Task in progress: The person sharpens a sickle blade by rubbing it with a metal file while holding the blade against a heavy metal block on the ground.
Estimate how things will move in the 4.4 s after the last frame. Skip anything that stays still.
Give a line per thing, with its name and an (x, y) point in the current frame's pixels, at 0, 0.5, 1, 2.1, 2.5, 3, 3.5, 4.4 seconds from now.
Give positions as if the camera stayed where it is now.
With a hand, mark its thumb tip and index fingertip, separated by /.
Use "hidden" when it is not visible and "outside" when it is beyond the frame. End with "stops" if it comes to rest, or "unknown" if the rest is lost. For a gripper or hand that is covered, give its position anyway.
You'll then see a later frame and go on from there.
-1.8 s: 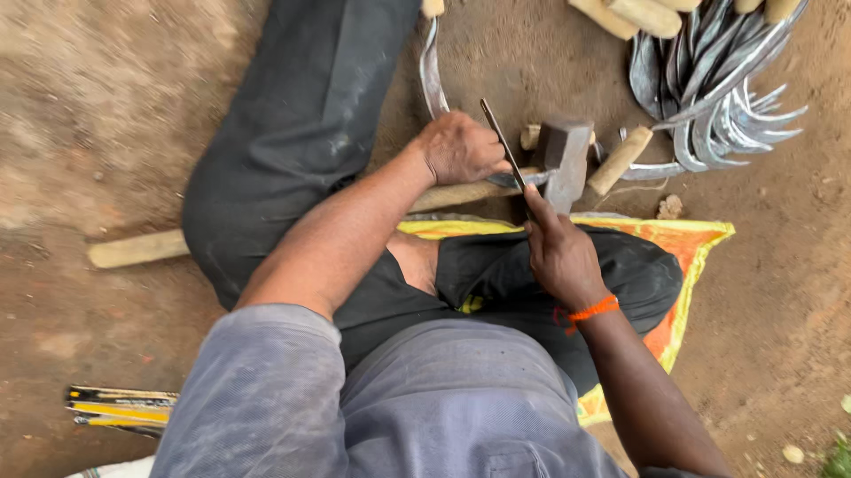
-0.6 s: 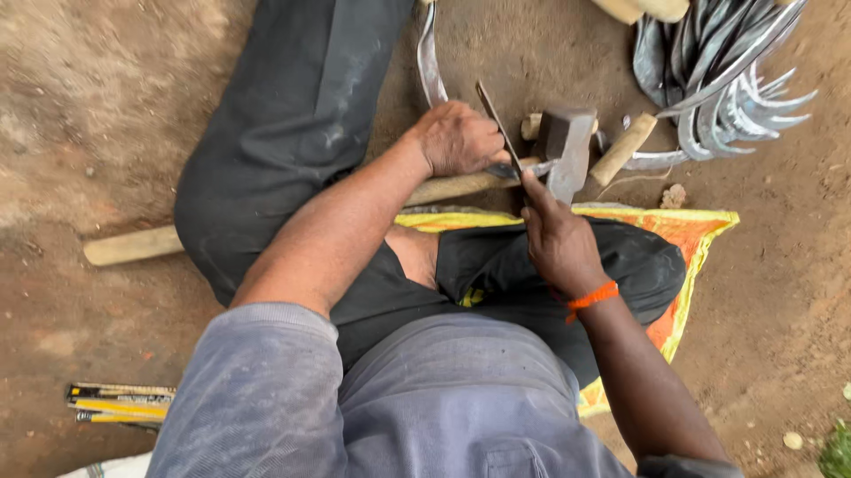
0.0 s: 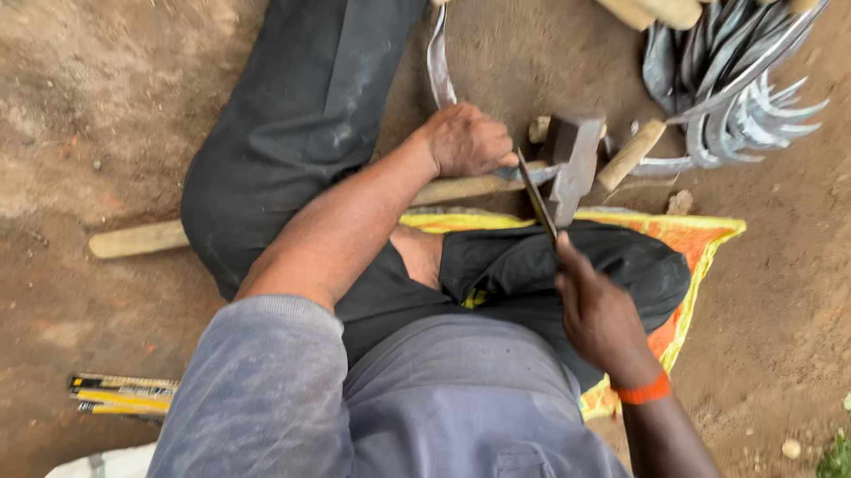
metal file with a handle: (543, 210) (516, 158) (517, 157) (517, 169) (513, 161) (511, 156) (550, 176) (528, 184)
curved sickle with a wooden handle: (444, 93) (439, 92) (443, 97) (438, 93) (436, 88) (440, 98) (442, 72) (410, 64)
left hand: (507, 163)/(484, 151) (514, 166)/(490, 155) (512, 161)/(488, 150) (508, 163)/(488, 151) (508, 161)/(487, 148) (510, 157)/(487, 147) (510, 144)/(482, 135) (479, 139)/(460, 125)
right hand: (555, 270)/(557, 228) (538, 241)/(540, 201) (534, 232)/(539, 188) (538, 247)/(542, 206) (532, 242)/(538, 201) (534, 220)/(543, 179) (535, 259)/(567, 202) (548, 261)/(553, 213)

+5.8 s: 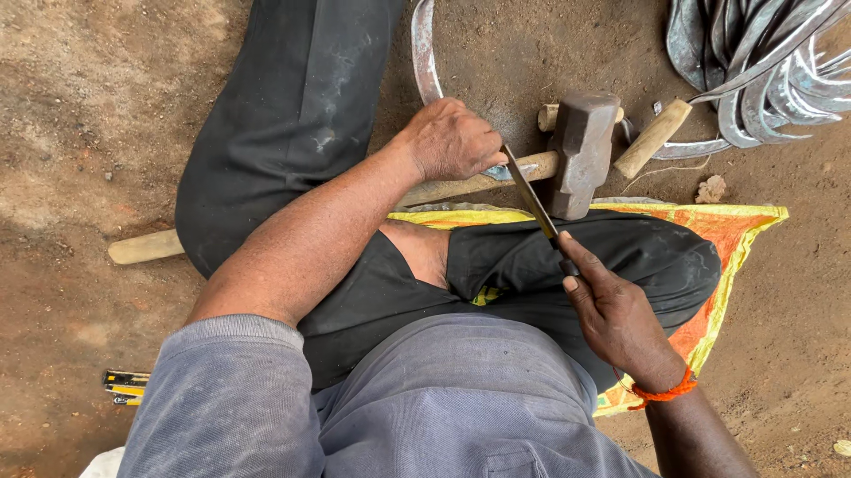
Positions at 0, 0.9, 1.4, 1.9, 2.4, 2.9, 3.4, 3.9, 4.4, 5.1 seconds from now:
metal file with a handle: (539, 211) (502, 149) (504, 158) (520, 209) (530, 206) (495, 152) (500, 157) (519, 210) (528, 207) (516, 206)
right hand: (563, 278)/(564, 232) (533, 240)/(538, 199) (521, 228)/(527, 184) (532, 261)/(535, 214) (536, 265)/(538, 221) (523, 240)/(526, 199) (520, 233)/(526, 189) (529, 259)/(533, 210) stops

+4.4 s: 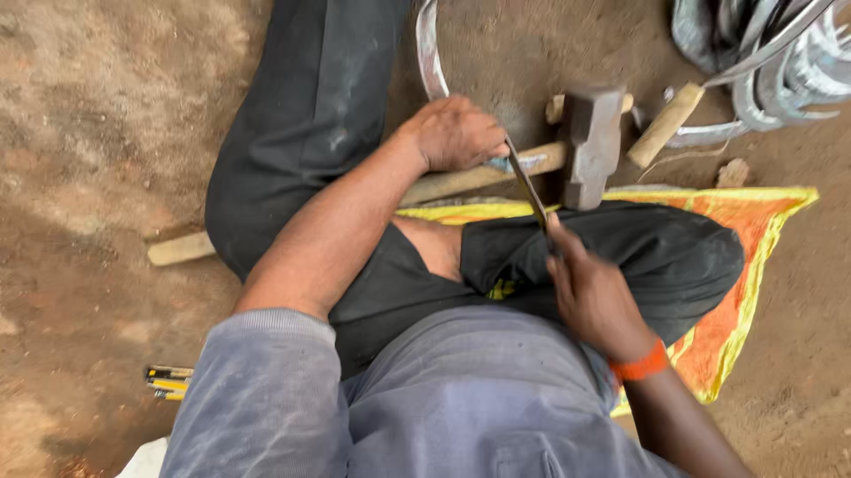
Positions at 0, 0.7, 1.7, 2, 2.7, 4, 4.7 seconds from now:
metal file with a handle: (535, 197) (523, 196) (568, 164) (559, 191) (504, 136) (515, 166) (501, 138)
right hand: (541, 251)/(539, 207) (536, 253)/(540, 205) (565, 252)/(583, 200) (567, 267)/(579, 209) (532, 210)/(530, 163) (534, 224)/(534, 176) (527, 208)/(528, 166)

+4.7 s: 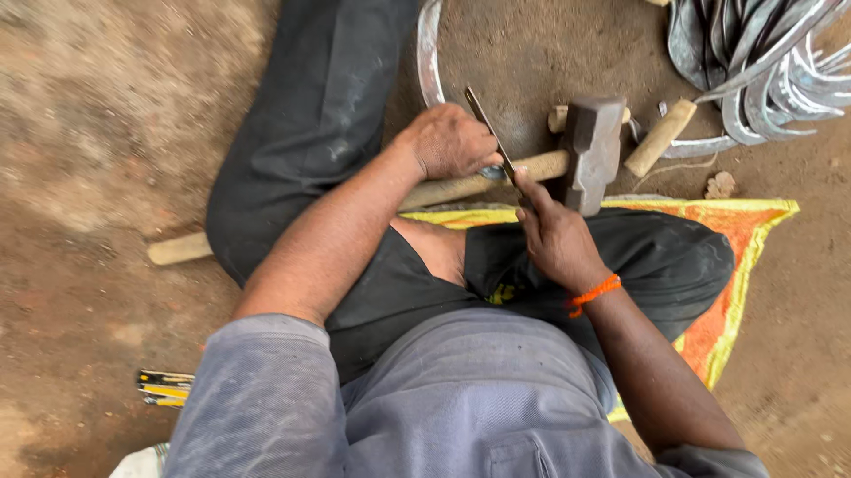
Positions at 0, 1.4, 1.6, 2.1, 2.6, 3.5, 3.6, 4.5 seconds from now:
metal file with a handle: (500, 150) (526, 211) (497, 150) (513, 176) (554, 151) (511, 151) (515, 156) (535, 190)
right hand: (525, 220)/(527, 179) (539, 262)/(539, 215) (521, 223)/(524, 184) (530, 240)/(534, 193) (574, 231)/(577, 194) (547, 227)/(543, 183) (542, 224)/(539, 178) (549, 245)/(549, 196)

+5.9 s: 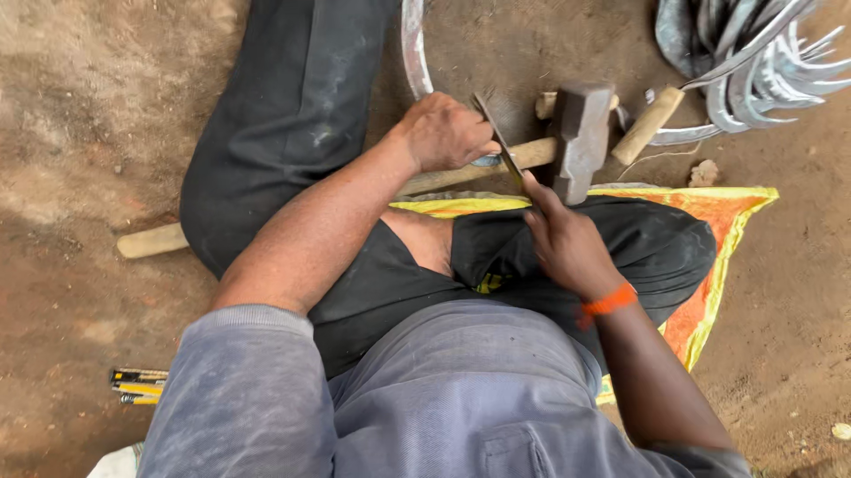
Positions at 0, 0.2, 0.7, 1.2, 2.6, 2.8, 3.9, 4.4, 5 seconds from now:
metal file with a handle: (507, 155) (519, 187) (533, 191) (503, 150) (537, 198) (532, 200) (533, 193) (525, 138) (556, 185)
curved sickle with a wooden handle: (419, 80) (417, 85) (429, 76) (419, 76) (424, 70) (419, 71) (424, 72) (427, 61) (411, 45)
left hand: (498, 156)/(476, 144) (500, 152)/(473, 140) (497, 153)/(473, 139) (499, 152)/(476, 141) (493, 145)/(468, 136) (494, 147)/(470, 135) (495, 148)/(474, 138) (497, 139)/(474, 131) (451, 138)/(439, 123)
right hand: (539, 236)/(539, 191) (539, 241)/(539, 194) (542, 244)/(540, 200) (534, 233)/(534, 188) (560, 264)/(559, 221) (558, 261)/(557, 215) (547, 243)/(545, 198) (528, 214)/(549, 163) (552, 259)/(574, 200)

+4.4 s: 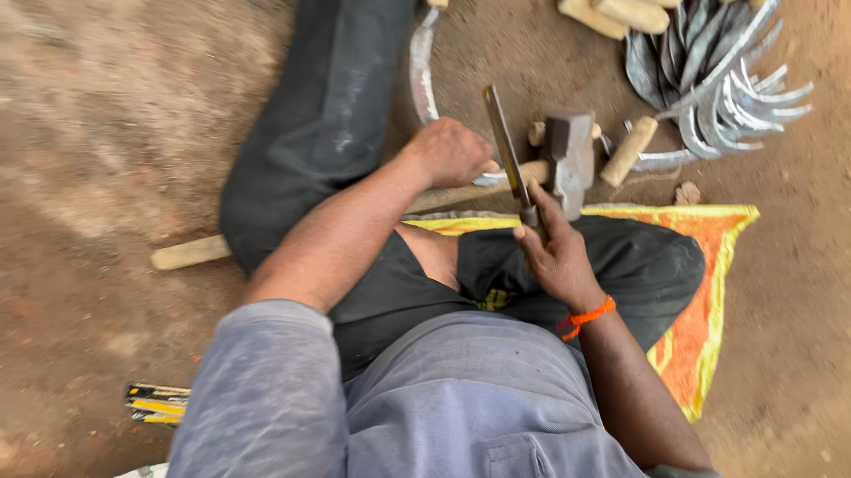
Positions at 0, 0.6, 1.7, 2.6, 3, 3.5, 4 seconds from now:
metal file with a handle: (512, 162) (541, 202) (469, 160) (482, 193) (481, 195) (499, 223) (489, 194)
curved sickle with a wooden handle: (424, 101) (410, 87) (401, 111) (397, 114) (398, 114) (401, 112) (404, 106)
left hand: (488, 167)/(467, 160) (447, 166)/(436, 153) (467, 172)/(445, 166) (467, 176)/(446, 168) stops
right hand: (518, 230)/(534, 184) (543, 269)/(559, 215) (496, 223)/(493, 182) (501, 253)/(501, 206) (500, 253)/(501, 210) (512, 269)/(510, 223) (509, 257)/(509, 216)

